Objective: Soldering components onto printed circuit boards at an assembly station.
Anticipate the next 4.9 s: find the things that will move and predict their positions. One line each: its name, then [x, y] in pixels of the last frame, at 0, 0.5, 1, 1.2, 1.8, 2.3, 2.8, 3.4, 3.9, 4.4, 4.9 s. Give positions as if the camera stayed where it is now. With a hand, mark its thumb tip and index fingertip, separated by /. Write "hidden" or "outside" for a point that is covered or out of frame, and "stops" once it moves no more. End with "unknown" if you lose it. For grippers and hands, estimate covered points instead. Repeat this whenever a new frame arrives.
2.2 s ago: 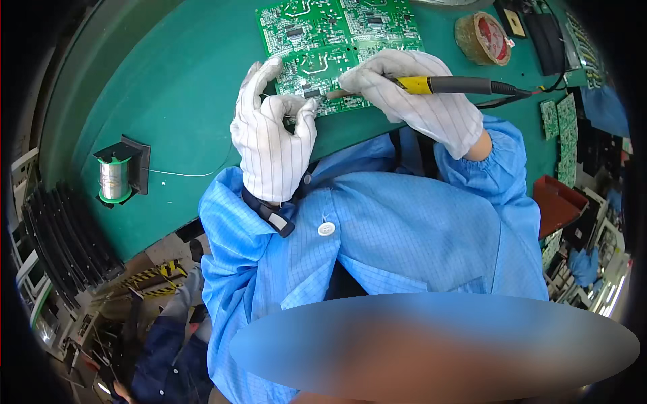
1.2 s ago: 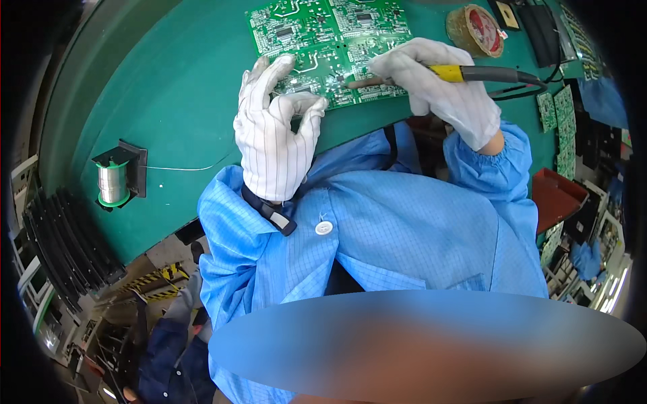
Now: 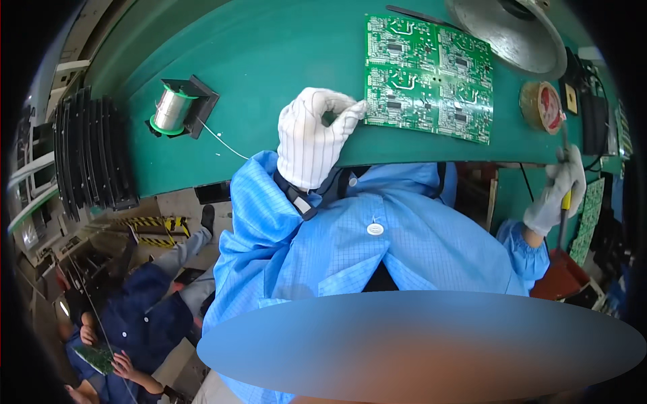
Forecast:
yellow and black soldering iron: [566, 200] [532, 138] [474, 109] [476, 108] [475, 104] [476, 105] [566, 190] [483, 126] [478, 120] [477, 120] [561, 182]
thin silver solder wire: [241, 156] [253, 158] stops
left hand: [364, 111]/[345, 108] [365, 116]/[359, 112] [370, 119]/[362, 116] [371, 120]/[363, 117] [371, 121]/[364, 117] [370, 122]/[363, 117] [368, 119]/[362, 115] [372, 122]/[365, 118] stops
right hand: [562, 163]/[565, 142] [496, 115]/[478, 103] [427, 100]/[416, 88] [429, 99]/[419, 88] [429, 98]/[417, 87] [428, 91]/[419, 85] [574, 158]/[578, 144] [441, 108]/[433, 96] [431, 101]/[425, 95] [432, 100]/[426, 93] [557, 133]/[543, 113]

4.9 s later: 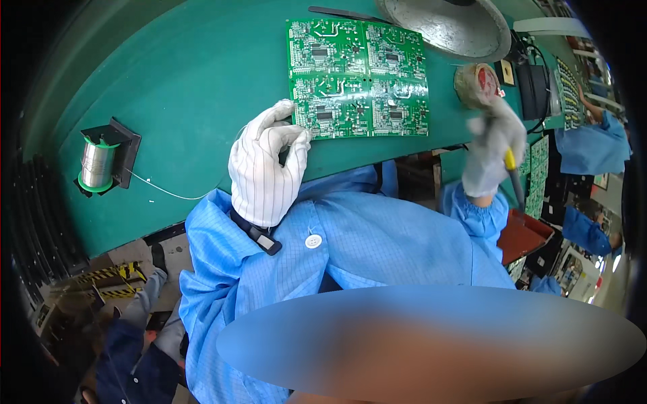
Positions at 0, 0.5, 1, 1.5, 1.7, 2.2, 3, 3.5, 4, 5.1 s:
yellow and black soldering iron: [510, 160] [477, 133] [419, 110] [426, 105] [423, 108] [512, 156] [449, 138] [458, 142] [513, 162] [443, 119]
green four-board circuit panel: [367, 76] [367, 76] [367, 76] [367, 76] [367, 76] [367, 76] [328, 73] stops
thin silver solder wire: [190, 198] [190, 196] [189, 196] [189, 195] [189, 195] [192, 193] [172, 202] [173, 204] [181, 200] [208, 186]
left hand: [304, 137]/[296, 135] [303, 136]/[293, 131] [303, 136]/[295, 130] [303, 136]/[295, 130] [302, 138]/[293, 131] [298, 134]/[292, 129] [253, 119]/[242, 112] [250, 119]/[245, 124] [245, 121]/[233, 122] [322, 156]/[324, 145]
right hand: [501, 114]/[483, 96] [432, 106]/[416, 94] [361, 112]/[357, 102] [369, 103]/[361, 93] [367, 106]/[359, 97] [505, 120]/[505, 105] [430, 110]/[407, 90] [437, 113]/[411, 99] [504, 129]/[496, 112] [398, 103]/[390, 95]

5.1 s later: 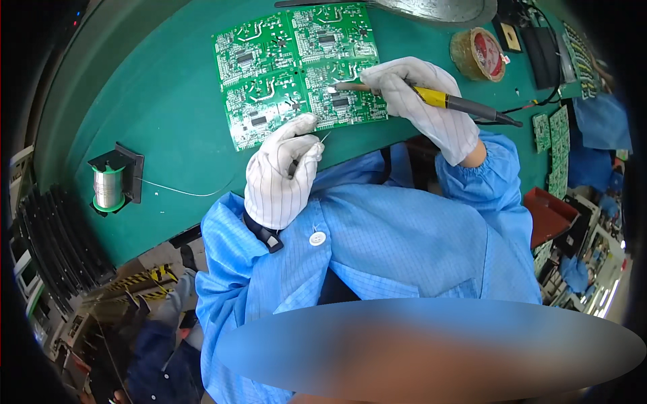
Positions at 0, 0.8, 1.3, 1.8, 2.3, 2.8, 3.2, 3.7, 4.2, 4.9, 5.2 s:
yellow and black soldering iron: [434, 97] [434, 95] [434, 95] [511, 125] [458, 110] [436, 102] [435, 96] [436, 91] [462, 99] [435, 114] [436, 112]
right hand: [378, 87]/[372, 79] [377, 88]/[371, 77] [380, 89]/[372, 80] [478, 86]/[464, 66] [412, 97]/[402, 81] [380, 97]/[376, 83] [380, 93]/[371, 81] [384, 85]/[371, 77] [416, 84]/[402, 75] [380, 104]/[374, 90] [386, 95]/[373, 88]

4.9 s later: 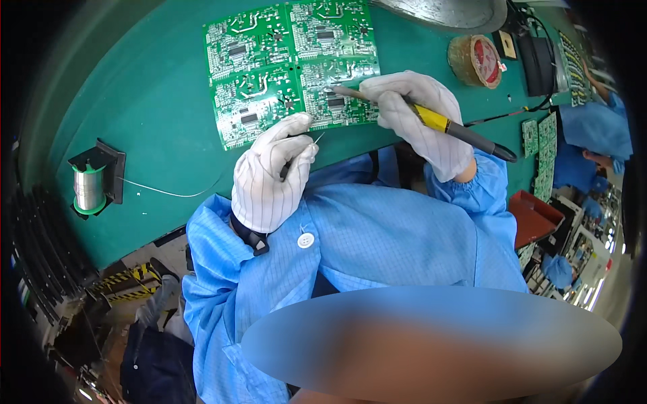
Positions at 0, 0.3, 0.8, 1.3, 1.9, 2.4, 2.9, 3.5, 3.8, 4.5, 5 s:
yellow and black soldering iron: [434, 119] [434, 117] [435, 118] [503, 147] [432, 114] [507, 143] [442, 118] [435, 112] [435, 113] [470, 126] [435, 111]
right hand: [378, 106]/[372, 91] [384, 97]/[371, 89] [382, 105]/[376, 91] [486, 101]/[484, 84] [381, 98]/[371, 88] [484, 98]/[480, 77] [394, 108]/[380, 90] [378, 97]/[373, 88] [380, 98]/[373, 86] [424, 105]/[414, 83] [376, 108]/[376, 96]

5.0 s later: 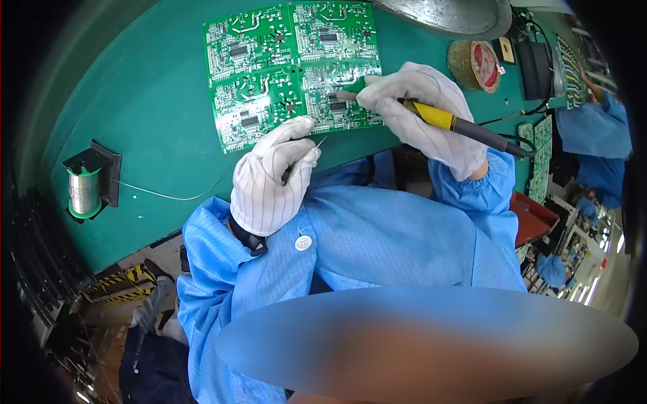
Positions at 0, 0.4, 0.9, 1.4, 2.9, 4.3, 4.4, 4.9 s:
yellow and black soldering iron: [437, 117] [430, 115] [433, 115] [439, 114] [518, 151] [434, 112] [440, 113] [505, 143]
thin silver solder wire: [188, 199] [188, 198] [188, 199] [188, 199] [188, 198] [184, 177] stops
left hand: [311, 156]/[308, 146] [312, 156]/[309, 147] [313, 157]/[310, 147] [313, 157]/[310, 146] [312, 157]/[309, 147] [309, 114]/[310, 106] stops
right hand: [378, 113]/[378, 100] [372, 114]/[373, 102] [373, 113]/[373, 100] [379, 112]/[378, 98] [494, 109]/[484, 89] [371, 103]/[371, 91] [378, 101]/[377, 87] [493, 106]/[494, 93]

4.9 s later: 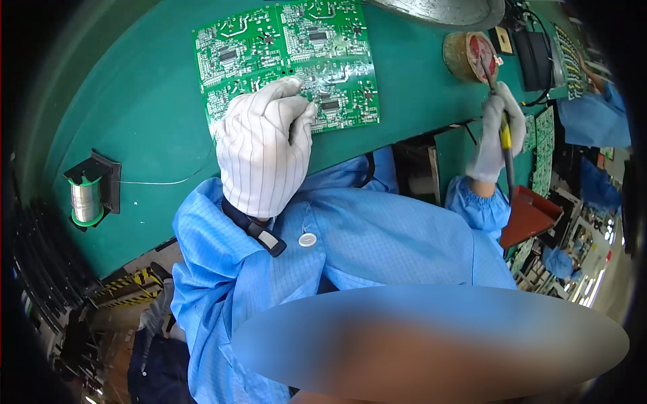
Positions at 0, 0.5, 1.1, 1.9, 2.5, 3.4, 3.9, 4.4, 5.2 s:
yellow and black soldering iron: [505, 136] [428, 117] [459, 128] [431, 124] [488, 141] [425, 127] [503, 145] [435, 117] [475, 138]
right hand: [492, 99]/[492, 85] [372, 98]/[362, 89] [411, 106]/[406, 89] [371, 107]/[373, 96] [451, 105]/[445, 87] [367, 114]/[368, 100] [492, 99]/[492, 82] [382, 98]/[371, 87] [429, 109]/[422, 90]

